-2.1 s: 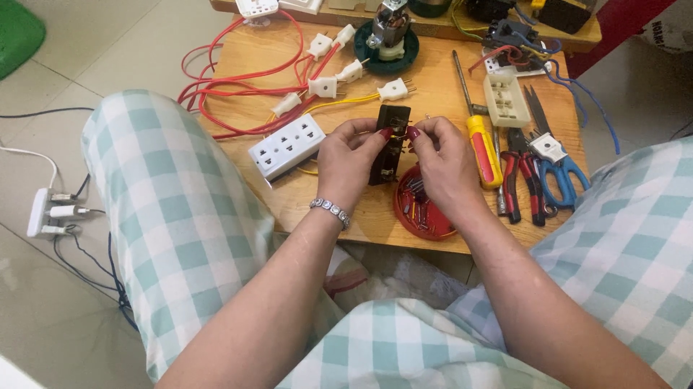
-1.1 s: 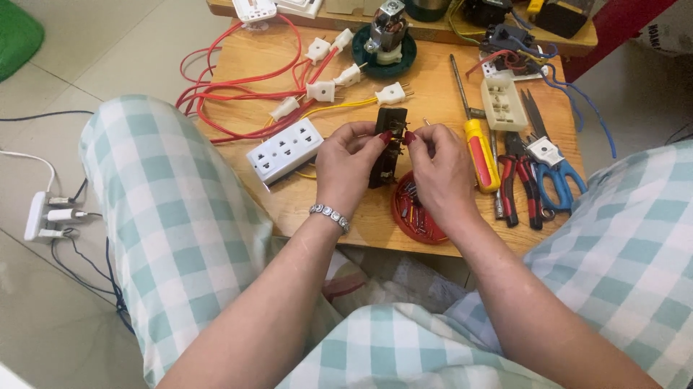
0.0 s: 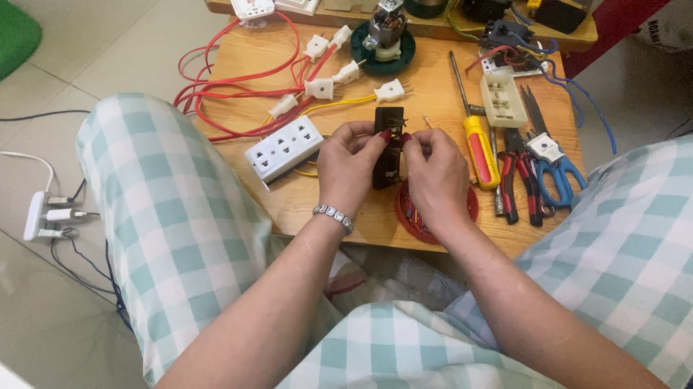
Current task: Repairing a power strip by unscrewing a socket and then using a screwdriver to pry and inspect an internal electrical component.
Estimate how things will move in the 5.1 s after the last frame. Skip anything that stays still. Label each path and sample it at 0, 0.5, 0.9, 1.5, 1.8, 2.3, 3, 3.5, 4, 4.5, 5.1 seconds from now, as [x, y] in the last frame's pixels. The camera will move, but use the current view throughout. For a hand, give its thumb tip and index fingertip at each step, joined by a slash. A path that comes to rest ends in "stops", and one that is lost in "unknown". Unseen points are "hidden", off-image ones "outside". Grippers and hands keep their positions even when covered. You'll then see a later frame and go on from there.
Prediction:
black socket plate with metal contacts: [388, 147] [388, 146] [387, 145] [385, 143] [385, 143] [392, 138] [385, 133] [389, 134] [404, 133] stops
left hand: [386, 139]/[379, 129] [384, 136]/[376, 127] [384, 134]/[376, 128] [378, 131]/[369, 127] [378, 133]/[369, 128] [390, 139]/[383, 130] [381, 129]/[374, 120] [379, 121]/[371, 117] [381, 121]/[378, 120] [387, 128]/[388, 109] [386, 128]/[389, 112]
right hand: [412, 143]/[410, 147] [409, 140]/[412, 139] [404, 139]/[409, 137] [405, 139]/[405, 137] [403, 142]/[404, 139] [409, 144]/[409, 145] [412, 136]/[405, 137] [412, 124]/[402, 130] [422, 117]/[414, 122] [424, 116]/[418, 122] [418, 121]/[417, 127]

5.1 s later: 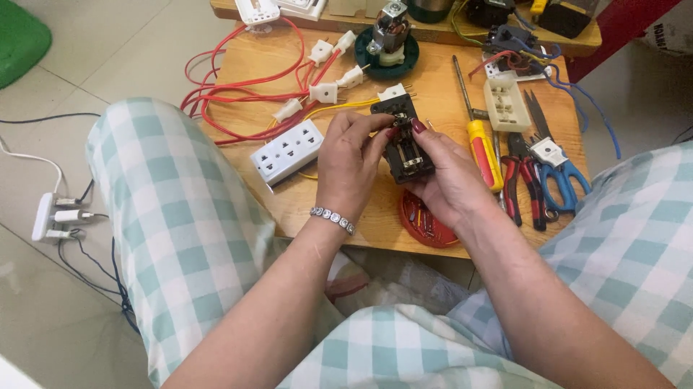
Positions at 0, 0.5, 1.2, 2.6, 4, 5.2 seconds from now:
black socket plate with metal contacts: [403, 138] [404, 137] [404, 141] [400, 140] [392, 148] [393, 144]
left hand: [386, 132]/[389, 116] [380, 132]/[389, 120] [379, 129]/[387, 123] [382, 124]/[386, 119] [369, 135]/[367, 140] [368, 131]/[353, 113]
right hand: [418, 125]/[416, 131] [418, 122]/[417, 130] [418, 122]/[417, 131] [414, 123]/[406, 128] [400, 138]/[409, 137] [401, 137]/[408, 133]

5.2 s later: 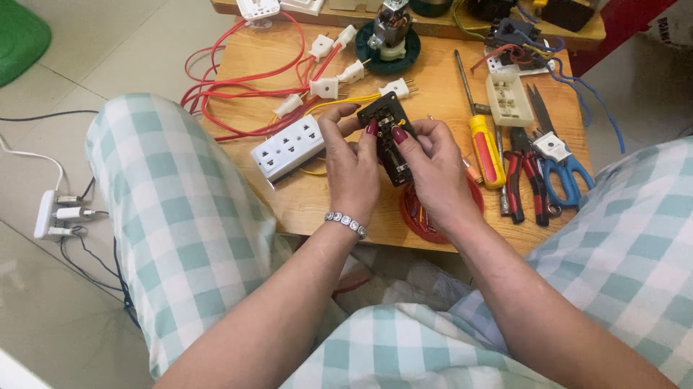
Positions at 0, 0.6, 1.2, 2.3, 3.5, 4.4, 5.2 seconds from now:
black socket plate with metal contacts: [391, 138] [392, 135] [394, 136] [392, 134] [392, 135] [388, 133] [359, 116]
left hand: [366, 126]/[351, 107] [368, 120]/[353, 105] [376, 126]/[366, 114] [374, 128]/[370, 117] [382, 122]/[378, 119] [383, 128]/[376, 118] [357, 117]/[344, 101]
right hand: [399, 132]/[406, 128] [403, 128]/[405, 127] [404, 125]/[407, 126] [405, 122]/[405, 124] [404, 121]/[404, 123] [404, 125]/[406, 118] [460, 142]/[460, 134]

